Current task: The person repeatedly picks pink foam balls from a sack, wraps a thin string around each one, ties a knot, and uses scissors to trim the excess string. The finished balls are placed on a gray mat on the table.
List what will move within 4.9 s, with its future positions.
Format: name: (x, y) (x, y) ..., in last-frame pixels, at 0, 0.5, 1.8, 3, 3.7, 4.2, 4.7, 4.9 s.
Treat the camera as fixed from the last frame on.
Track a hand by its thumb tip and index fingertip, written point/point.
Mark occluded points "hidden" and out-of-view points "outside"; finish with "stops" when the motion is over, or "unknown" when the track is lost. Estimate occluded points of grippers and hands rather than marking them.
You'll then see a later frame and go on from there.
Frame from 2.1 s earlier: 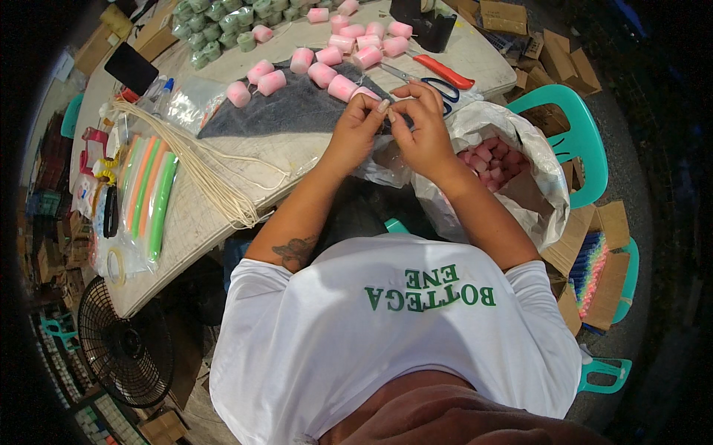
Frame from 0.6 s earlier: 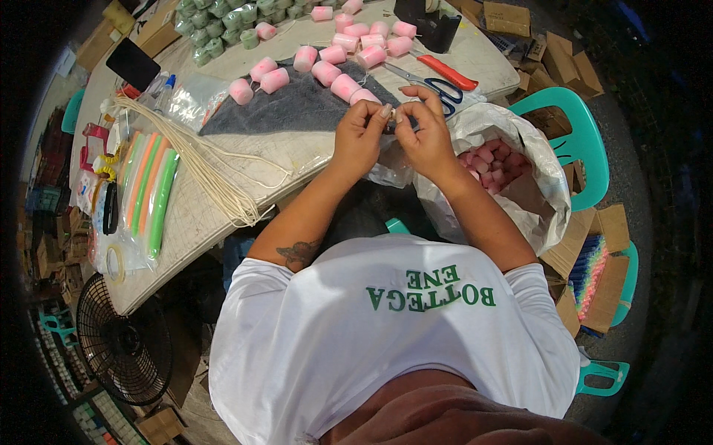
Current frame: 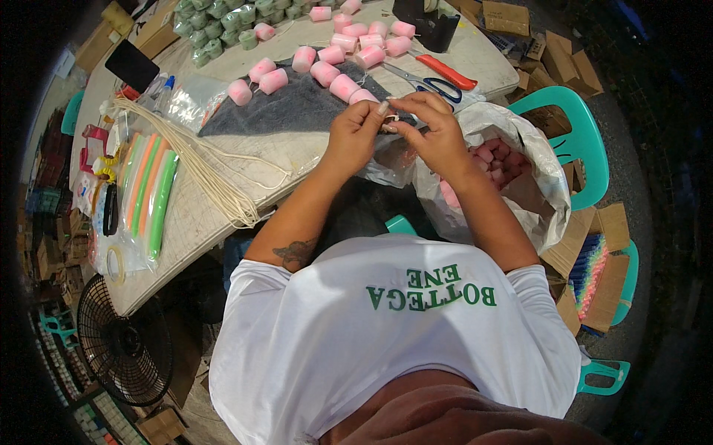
blue-handled scissors: (424, 83) (424, 83) (424, 83) (424, 83) (415, 89) (469, 87) (419, 89) (481, 86)
pink cylinder with string: (362, 98) (374, 102) (390, 110) (388, 120) (379, 103) stops
left hand: (383, 109)/(389, 113) (355, 115)/(373, 80) (390, 122)/(398, 92) (386, 131)/(399, 105) (391, 116)/(383, 89) stops
right hand: (396, 130)/(395, 103) (371, 121)/(384, 94) (401, 123)/(403, 116) (398, 120)/(400, 109) (437, 113)/(436, 95) (429, 107)/(437, 74) (418, 105)/(420, 78) (414, 111)/(423, 82)

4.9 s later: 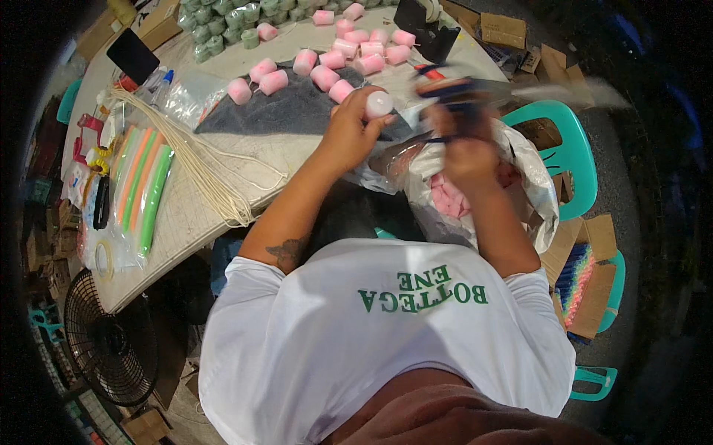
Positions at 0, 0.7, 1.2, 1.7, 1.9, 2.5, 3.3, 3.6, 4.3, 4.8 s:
blue-handled scissors: (481, 98) (413, 103) (389, 176) (376, 150) (405, 150) (412, 88) (426, 101) stops
pink cylinder with string: (379, 105) (377, 104) (324, 81) (328, 84) (326, 84) (263, 111) (273, 109) stops
pink cylinder with string: (341, 91) (341, 91) (341, 91) (341, 91) (341, 91) (341, 91) (364, 102) (363, 100) (368, 102) (376, 104)
pink cylinder with string: (324, 77) (324, 77) (324, 77) (324, 77) (324, 77) (324, 77) (324, 77) (324, 77) (324, 77) (355, 85)
left hand: (385, 122)/(382, 96) (383, 120)/(380, 94) (330, 75)/(336, 73) (332, 80)/(337, 73) (332, 78)/(335, 73) (320, 89)/(315, 75) (379, 119)/(369, 115) (370, 110)/(367, 114) (378, 108)/(373, 112) (386, 127)/(393, 109)
right hand: (413, 119)/(423, 91) (390, 119)/(397, 92) (415, 177)/(381, 203) (382, 142)/(369, 175) (393, 141)/(391, 157) (400, 115)/(402, 99) (382, 128)/(387, 125) (379, 127)/(379, 115) (391, 120)/(390, 114) (408, 122)/(409, 119)

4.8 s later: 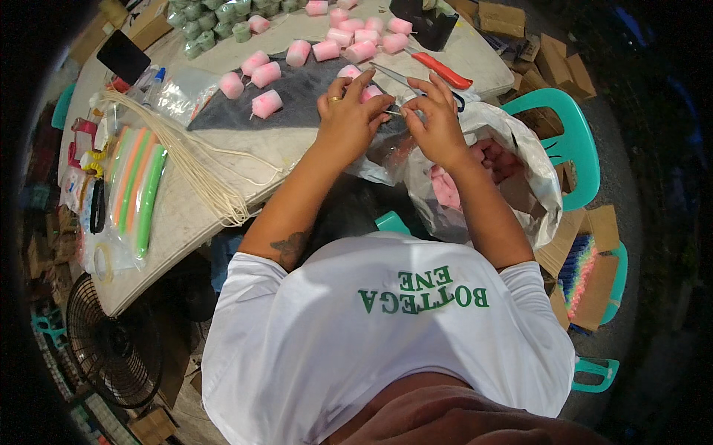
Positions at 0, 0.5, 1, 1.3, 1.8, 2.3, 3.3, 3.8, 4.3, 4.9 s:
pink cylinder with string: (372, 95) (377, 102) (382, 105) (382, 104) (385, 105) (386, 104) (382, 98) (382, 101) stops
pink cylinder with string: (350, 76) (362, 76) (376, 79) stops
left hand: (383, 118)/(390, 100) (372, 124)/(376, 116) (381, 129)/(380, 121) (384, 124)/(384, 114) (385, 131)/(388, 122) (376, 135)/(392, 121) (397, 114)/(396, 110) (396, 113)/(392, 112) (394, 113)/(393, 112) (387, 126)/(397, 108)
right hand: (406, 113)/(407, 110) (390, 127)/(389, 134) (394, 129)/(390, 135) (394, 127)/(387, 134) (397, 133)/(400, 127) (398, 132)/(398, 126) (403, 119)/(397, 117) (407, 120)/(396, 117) (399, 117)/(393, 116) (406, 131)/(407, 125)

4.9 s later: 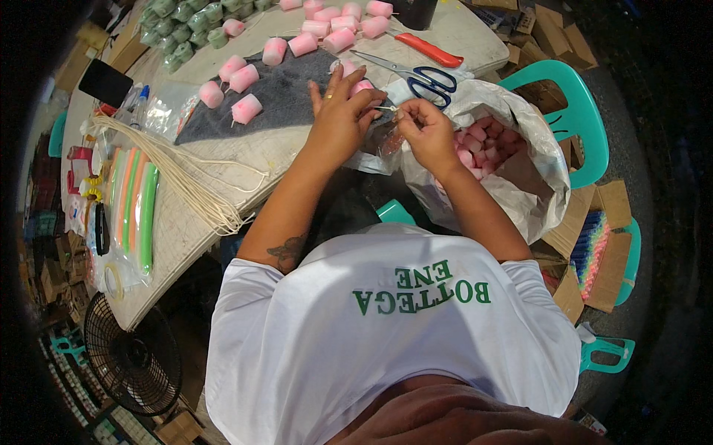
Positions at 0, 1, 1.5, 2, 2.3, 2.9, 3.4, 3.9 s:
blue-handled scissors: (410, 75) (410, 76) (471, 69) (519, 79) (426, 63) (418, 44) (382, 149) (359, 113)
pink cylinder with string: (362, 90) (378, 79) (373, 77) (368, 70) (367, 63) (364, 60) (309, 57) (308, 64)
left hand: (375, 115)/(383, 95) (386, 98)/(375, 64) (385, 94)/(373, 58) (381, 85)/(372, 54) (371, 74)/(361, 44) (372, 79)/(359, 49) (306, 54)/(319, 49) (295, 62)/(330, 52)
right hand: (396, 118)/(397, 111) (426, 90)/(428, 80) (436, 89)/(439, 70) (421, 92)/(425, 61) (405, 89)/(410, 55) (390, 84)/(392, 54) (414, 145)/(374, 181) (383, 102)/(355, 150)

